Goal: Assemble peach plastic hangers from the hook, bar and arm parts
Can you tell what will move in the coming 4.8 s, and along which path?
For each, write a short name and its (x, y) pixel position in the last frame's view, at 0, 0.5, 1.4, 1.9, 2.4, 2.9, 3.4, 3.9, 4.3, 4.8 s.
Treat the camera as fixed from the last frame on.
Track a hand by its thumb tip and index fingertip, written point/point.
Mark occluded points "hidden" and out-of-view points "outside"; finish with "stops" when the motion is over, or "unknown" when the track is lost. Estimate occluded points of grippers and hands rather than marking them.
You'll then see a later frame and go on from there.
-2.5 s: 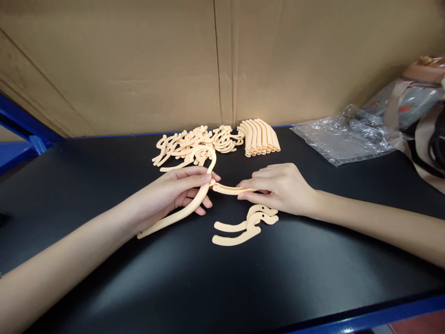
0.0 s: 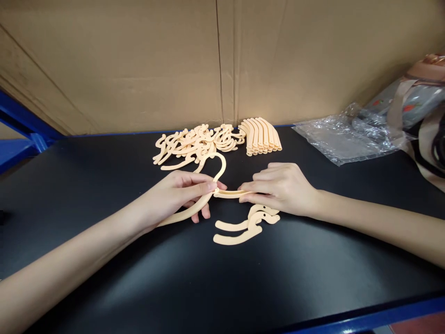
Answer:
peach hanger arm with hook: (195, 208) (200, 202) (208, 194) (221, 201) (237, 201) (244, 189) stops
peach curved hanger arm: (238, 194) (241, 191) (248, 174) (240, 165) (247, 154) (239, 161) (242, 169) (242, 169) (239, 169) (238, 170)
peach S-shaped hanger clip part: (247, 236) (247, 236) (247, 236) (247, 236) (247, 236) (247, 236) (247, 236) (247, 236) (248, 233) (248, 212)
left hand: (222, 187)/(229, 191) (220, 183)/(228, 184) (222, 193)/(219, 201) (223, 203)/(225, 207) (226, 206)/(235, 199) (221, 191)/(226, 186) (220, 191)/(224, 189) (225, 199)/(230, 196) (247, 240)/(247, 226) (233, 210)/(238, 209)
right hand: (241, 199)/(240, 192) (243, 199)/(246, 201) (242, 185)/(241, 173) (248, 185)/(233, 185) (255, 173)/(249, 174) (262, 173)/(248, 174) (263, 174)/(246, 169) (257, 173)/(243, 167) (252, 175)/(242, 169) (250, 175)/(243, 173)

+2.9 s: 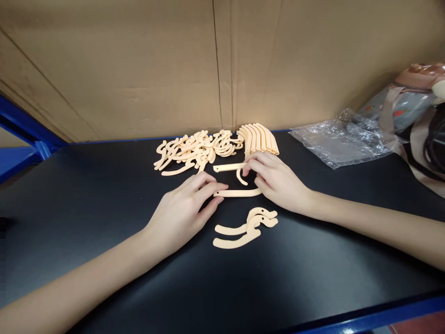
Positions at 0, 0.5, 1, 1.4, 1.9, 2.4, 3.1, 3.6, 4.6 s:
peach hanger arm with hook: (243, 193) (245, 194) (244, 194) (243, 194) (243, 195) (243, 195) (245, 194) (232, 194) (238, 197)
peach curved hanger arm: (238, 166) (241, 174) stops
peach S-shaped hanger clip part: (247, 239) (247, 239) (247, 239) (247, 236) (247, 216) (229, 185) (223, 201) (222, 207) (203, 188)
left hand: (220, 196)/(226, 190) (220, 196)/(224, 194) (225, 203)/(230, 200) (247, 243)/(247, 230) (232, 214)/(237, 213) (213, 186)/(216, 186) (232, 214)/(229, 198) (230, 208)/(221, 208) (214, 186)/(196, 203)
right hand: (261, 177)/(247, 179) (261, 178)/(245, 174) (256, 177)/(242, 171) (251, 179)/(241, 174) (248, 179)/(242, 178) (245, 182)/(245, 187) (241, 198)/(245, 195) (242, 199)/(244, 199) (242, 203)/(238, 198)

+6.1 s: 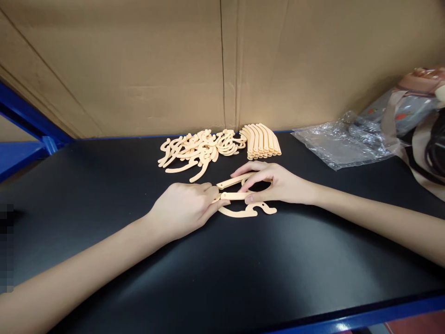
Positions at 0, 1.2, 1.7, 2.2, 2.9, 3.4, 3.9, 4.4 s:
peach hanger arm with hook: (240, 196) (250, 200) (250, 215) (250, 218) (235, 213) (225, 208) (216, 222) (209, 220)
peach curved hanger arm: (240, 179) (244, 172) (245, 169) (245, 169) (238, 169) (233, 173) (235, 187) (244, 207)
peach S-shaped hanger clip part: (214, 199) (231, 182) (228, 197) (230, 197) (237, 194) hidden hidden hidden
left hand: (227, 200)/(207, 206) (213, 197)/(233, 198) (225, 230)/(227, 219) (229, 231)/(237, 210) (215, 219)/(236, 216) (214, 185)/(217, 185) (210, 181)/(206, 190) (202, 181)/(207, 179)
right hand: (247, 204)/(240, 199) (249, 181)/(236, 179) (249, 176)/(235, 171) (249, 174)/(234, 172) (250, 171)/(234, 171) (251, 178)/(235, 178) (248, 197)/(241, 200) (245, 214)/(245, 205)

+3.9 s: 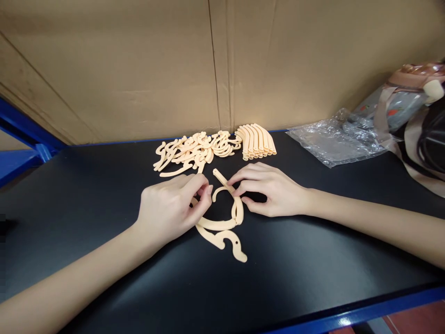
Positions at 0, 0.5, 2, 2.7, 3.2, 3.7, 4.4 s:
peach hanger arm with hook: (212, 225) (205, 223) (217, 181) (208, 184) (217, 184) (225, 184) (232, 193)
peach curved hanger arm: (230, 188) (239, 209) (233, 211) (229, 214) (231, 210) (233, 207) (238, 216)
peach S-shaped hanger clip part: hidden hidden (226, 178) (216, 183) (221, 186) (227, 188) (230, 198)
peach S-shaped hanger clip part: (218, 240) (218, 240) (218, 240) (251, 248) (292, 208) (275, 193) (283, 196)
left hand: (205, 184)/(201, 193) (197, 184)/(202, 182) (219, 198)/(228, 191) (212, 187)/(212, 186) unknown
right hand: (244, 198)/(237, 201) (241, 216)/(241, 206) (240, 213)/(234, 201) (270, 235)/(264, 247) (276, 188)/(288, 188) (274, 202)/(273, 202) (275, 201)/(279, 202)

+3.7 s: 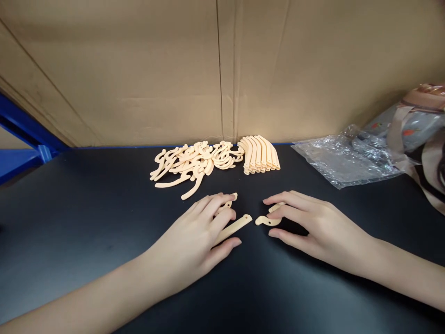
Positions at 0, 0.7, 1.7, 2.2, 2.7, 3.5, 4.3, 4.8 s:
peach hanger arm with hook: (222, 203) (229, 214) (237, 220) (236, 218) (224, 194) (232, 210) (236, 208) (238, 209)
peach curved hanger arm: (229, 230) (234, 242) (241, 252) (239, 247) (232, 208) (237, 230) stops
peach S-shaped hanger clip part: (224, 208) (227, 220) (235, 226) (236, 223) (228, 199) (231, 214) (232, 213) (234, 214)
peach S-shaped hanger clip part: (277, 216) (286, 222) (278, 233) (275, 243) (272, 235) (269, 222) (265, 226) (267, 231)
left hand: (237, 238)/(236, 225) (236, 246)/(234, 244) (237, 253)/(235, 253) (238, 251)/(241, 244) (228, 221)/(238, 210) (233, 237)/(237, 231) stops
right hand: (275, 228)/(274, 227) (276, 229)/(281, 231) (276, 239)/(267, 237) (275, 251)/(269, 250) (269, 297)/(267, 296) (272, 226)/(265, 225) (269, 230)/(272, 245) (267, 236)/(260, 238)

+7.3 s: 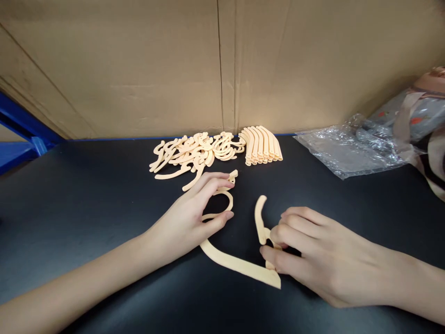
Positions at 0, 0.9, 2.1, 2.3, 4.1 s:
peach hanger arm with hook: (220, 190) (222, 193) (216, 218) (226, 228) (208, 251)
peach curved hanger arm: (238, 265) (243, 278) (254, 248) (264, 240) (213, 212)
peach S-shaped hanger clip part: (227, 186) (231, 186) (232, 202) (232, 223) (185, 242)
peach S-shaped hanger clip part: (264, 233) (251, 268) (263, 228) (261, 225) (198, 216)
left hand: (230, 211)/(237, 193) (211, 204)/(239, 194) (221, 209)/(246, 196) (225, 214)/(250, 205) (188, 252)/(202, 221)
right hand: (284, 256)/(266, 259) (283, 300)/(276, 291) (286, 231)/(265, 227) (284, 210)/(266, 203) (278, 264)/(254, 234)

